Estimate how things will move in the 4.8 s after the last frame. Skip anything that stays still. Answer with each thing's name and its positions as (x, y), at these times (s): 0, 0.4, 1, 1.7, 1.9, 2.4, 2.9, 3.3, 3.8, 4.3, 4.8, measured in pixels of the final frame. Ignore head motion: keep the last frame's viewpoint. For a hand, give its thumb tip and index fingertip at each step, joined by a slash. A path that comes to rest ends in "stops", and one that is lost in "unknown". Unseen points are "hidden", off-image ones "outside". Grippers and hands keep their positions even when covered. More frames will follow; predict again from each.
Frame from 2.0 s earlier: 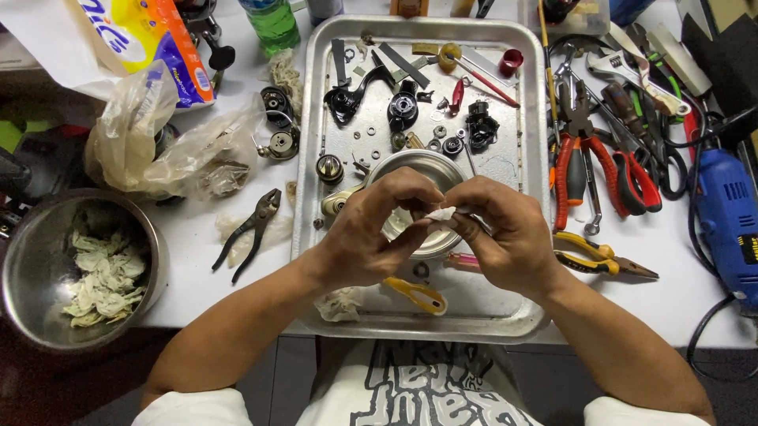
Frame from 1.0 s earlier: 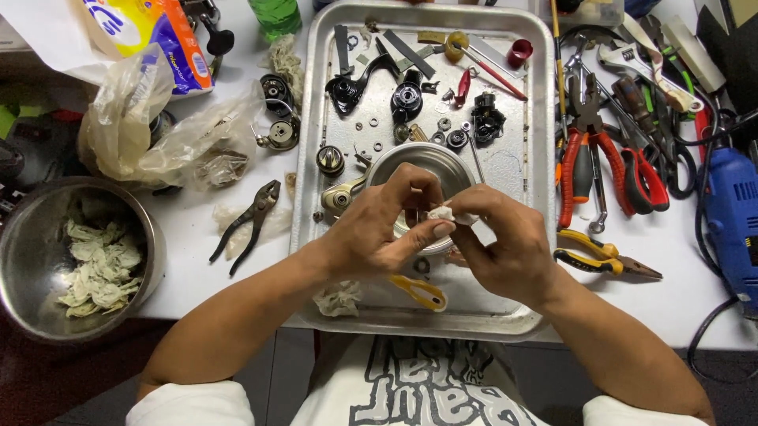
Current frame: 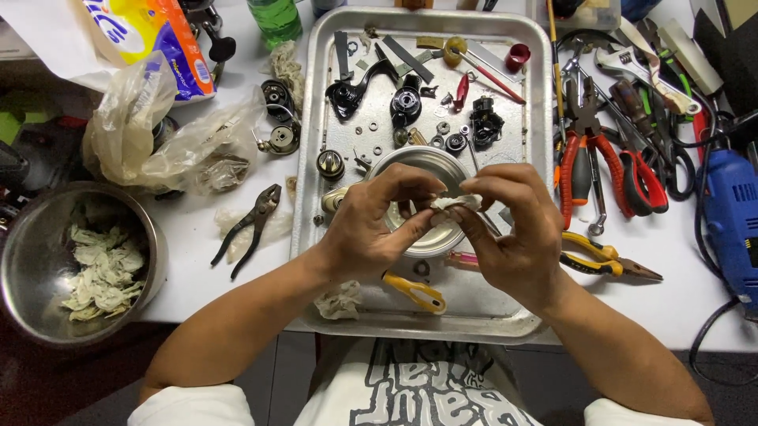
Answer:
crumpled white tissue: (455, 204) (442, 202) (451, 199) (455, 198) (457, 199) (470, 192) (624, 110) (617, 108) stops
tiny metal reel part: hidden hidden hidden hidden hidden (443, 203) (441, 202) (433, 198) (429, 204) (428, 208) (445, 219)
left hand: (436, 212)/(438, 188) (430, 211)/(436, 187) (430, 212)/(436, 183) (446, 215)/(438, 200) (444, 209)/(442, 199) (439, 203)/(444, 192) (435, 210)/(432, 196) (427, 205)/(429, 189) (425, 213)/(426, 197) (422, 217)/(428, 196) (442, 226)/(445, 210)
right hand: (459, 201)/(466, 181) (450, 213)/(449, 183) (457, 208)/(445, 199) (460, 209)/(456, 195) (461, 208)/(457, 193) (487, 196)/(483, 181) (646, 97)/(656, 88) (465, 256)/(462, 205) (468, 253)/(469, 222) (469, 266)/(460, 225) (480, 106)/(474, 76)

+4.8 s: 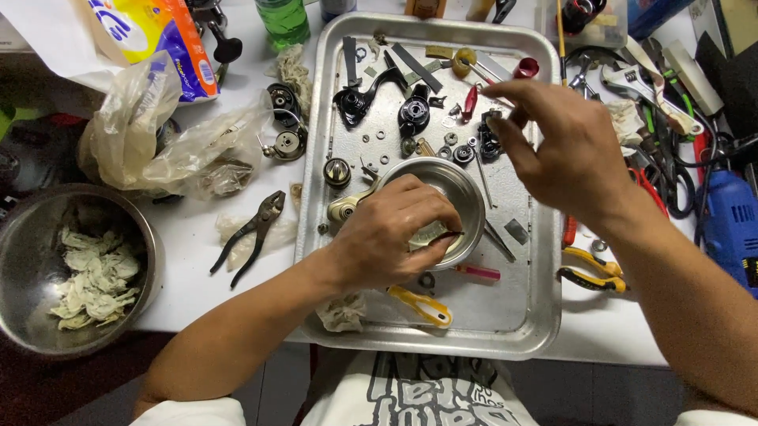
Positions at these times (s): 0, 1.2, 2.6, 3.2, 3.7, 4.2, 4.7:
tiny metal reel part: (456, 234) hidden (457, 233) (468, 246) (468, 252) (462, 250) (455, 249)
small grey sandpaper piece: (370, 71) hidden (474, 236) (466, 252) (465, 255) (460, 252) (454, 250)
left hand: (452, 242)/(456, 226) (439, 206)/(437, 203) (451, 232)/(450, 226) (461, 244)/(464, 244) stops
right hand: (493, 121)/(489, 92) (383, 70)/(387, 65) (478, 245)/(486, 239) (469, 245)/(466, 234) (467, 247)/(461, 250) stops

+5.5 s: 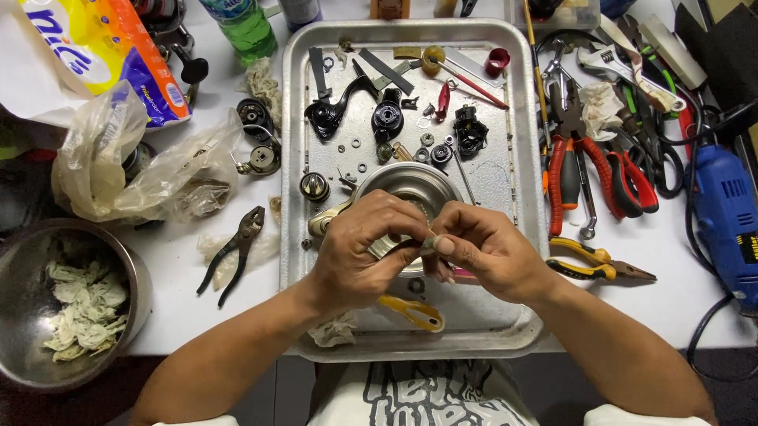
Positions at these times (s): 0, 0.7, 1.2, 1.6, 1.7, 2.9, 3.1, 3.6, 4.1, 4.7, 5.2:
tiny metal reel part: (423, 245) (435, 243) (401, 201) hidden hidden hidden hidden hidden hidden hidden hidden
small grey sandpaper piece: (429, 244) (455, 239) hidden hidden hidden hidden hidden hidden hidden hidden hidden
small steel bowl: (407, 217) (407, 217) (409, 221) (407, 220) (408, 219) (198, 230) (204, 226) (201, 217) (195, 219) (188, 250) (191, 249)
black slip-joint pliers: (238, 245) (238, 245) (238, 245) (238, 245) (238, 245) (238, 245) (238, 245) (238, 245) (254, 268) (266, 283) (259, 286)
left hand: (430, 244)/(428, 242) (430, 243)/(429, 237) (396, 206)/(400, 200) (367, 225)/(374, 214) (364, 225)/(370, 213) (150, 247)/(150, 236) (165, 247)/(162, 245) (241, 313)/(242, 303) (254, 327)/(258, 315) (256, 341)/(264, 333) (231, 348)/(240, 334)
right hand: (437, 240)/(434, 252) (461, 237)/(453, 245) (468, 203)/(462, 202) (460, 214)/(454, 211) (460, 211)/(456, 207) (224, 204)/(221, 197) (230, 194)/(223, 191) (227, 183)/(225, 179) (217, 187)/(226, 187) (210, 231)/(215, 227) (263, 228)/(251, 216)

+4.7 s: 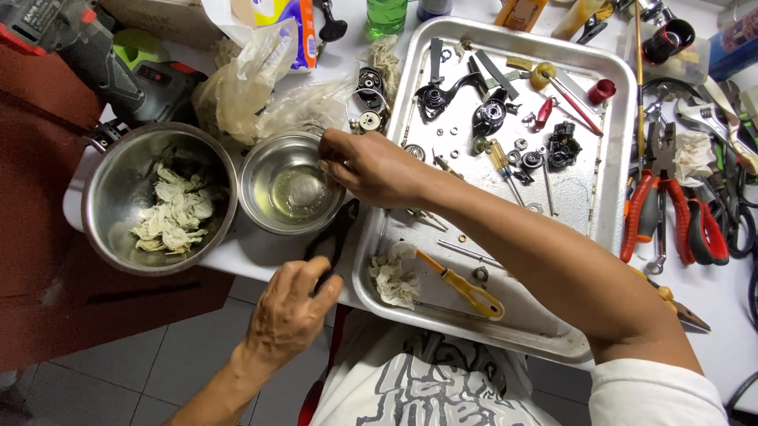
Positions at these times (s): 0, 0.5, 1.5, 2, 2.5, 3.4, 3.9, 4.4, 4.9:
tiny metal reel part: hidden hidden (273, 278) (341, 249) (492, 198) (507, 173) stops
black slip-joint pliers: (332, 239) (327, 240) (330, 248) (540, 214) outside (730, 162) stops
yellow-handled long-nose pliers: (663, 297) (663, 297) (663, 297) (663, 297) (663, 297) (675, 305) (701, 304) (700, 297) (745, 300)
left hand: (323, 283)/(333, 278) (300, 284)/(314, 272) (268, 280)/(259, 281) (336, 252)/(330, 249) (488, 208)/(484, 194) (504, 178)/(502, 169) (501, 182)/(497, 172) stops
right hand: (323, 168)/(326, 167) (378, 175)/(369, 162) (327, 213)/(330, 228) (582, 231)/(557, 234) (715, 192)/(726, 195) (641, 293)/(639, 291) (645, 327)/(644, 324) (624, 341)/(620, 337) (729, 328)/(708, 327)

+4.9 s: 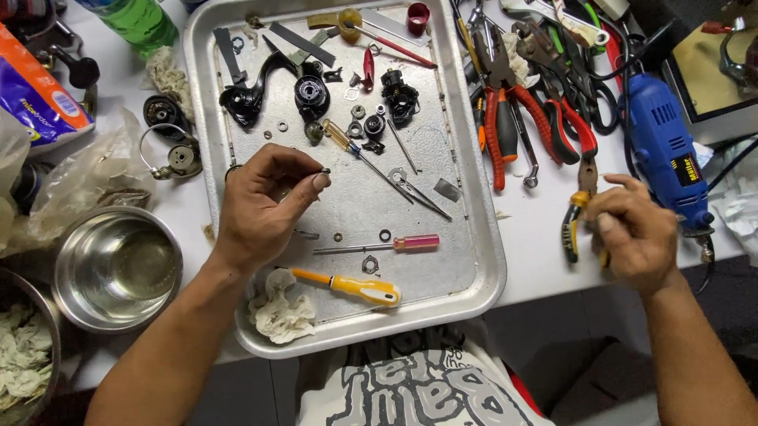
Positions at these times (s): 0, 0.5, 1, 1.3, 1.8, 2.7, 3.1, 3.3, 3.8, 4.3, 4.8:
tiny metal reel part: (326, 170) (328, 173) (329, 174) (329, 173) (329, 175) (330, 178) (334, 180) (335, 184) (346, 186) (359, 192) (357, 201)
small grey sandpaper piece: hidden hidden (611, 244) (612, 242) hidden hidden hidden hidden hidden (366, 185) (363, 196)
yellow-handled long-nose pliers: (584, 207) (575, 196) (575, 196) (575, 196) (575, 196) (591, 244) (578, 163) (557, 115) (549, 104) stops
left hand: (325, 180)/(317, 170) (327, 183)/(319, 172) (329, 184)/(321, 173) (328, 183)/(320, 172) (330, 186)/(321, 175) (329, 188)/(323, 176) (331, 191)/(328, 181) (331, 194)/(330, 183) (343, 196)/(341, 181) (358, 198)/(358, 184) (355, 208)/(355, 194)
right hand: (603, 218)/(590, 222) (617, 227)/(611, 214) (625, 244)/(620, 237) (619, 241)/(618, 228) (569, 236)/(560, 208) (613, 248)/(616, 243) (609, 165)/(609, 158) (583, 114)/(582, 115) (454, 150)/(452, 148) (371, 172)/(367, 178) (367, 189)/(364, 191)

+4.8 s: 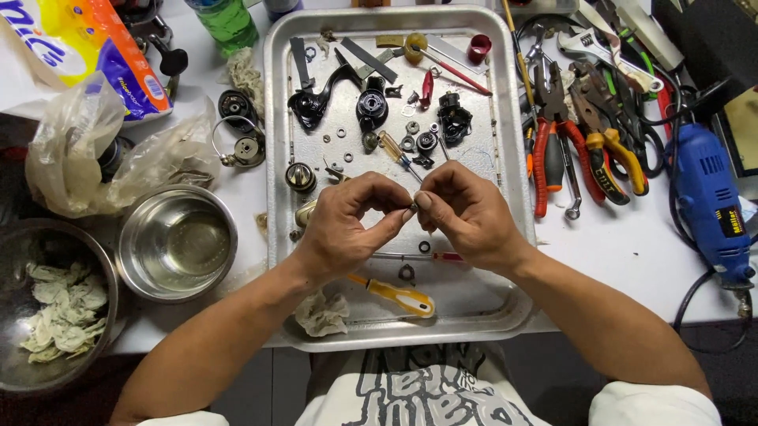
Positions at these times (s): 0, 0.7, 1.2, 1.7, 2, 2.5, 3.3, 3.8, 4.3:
tiny metal reel part: (413, 207) (410, 209) (409, 210) (407, 226) (410, 233) (409, 228) (411, 216) (414, 220) (409, 229)
small grey sandpaper piece: (417, 204) (414, 207) (411, 211) (410, 225) (413, 234) (405, 233) (415, 214) (419, 225) (413, 229)
left hand: (410, 213)/(412, 201) (408, 215)/(411, 204) (404, 212)/(408, 204) (410, 222)/(410, 216) (413, 228)/(413, 223) (408, 226)/(405, 218) (416, 221)/(414, 211) (410, 223)/(414, 214) (408, 225)/(413, 219)
right hand: (422, 197)/(418, 199) (418, 202)/(416, 198) (415, 210)/(417, 205) (415, 222)/(409, 226) (419, 227)/(411, 229) (415, 226)/(406, 231) (417, 213)/(413, 213) (421, 225)/(420, 230) (417, 225)/(417, 233)

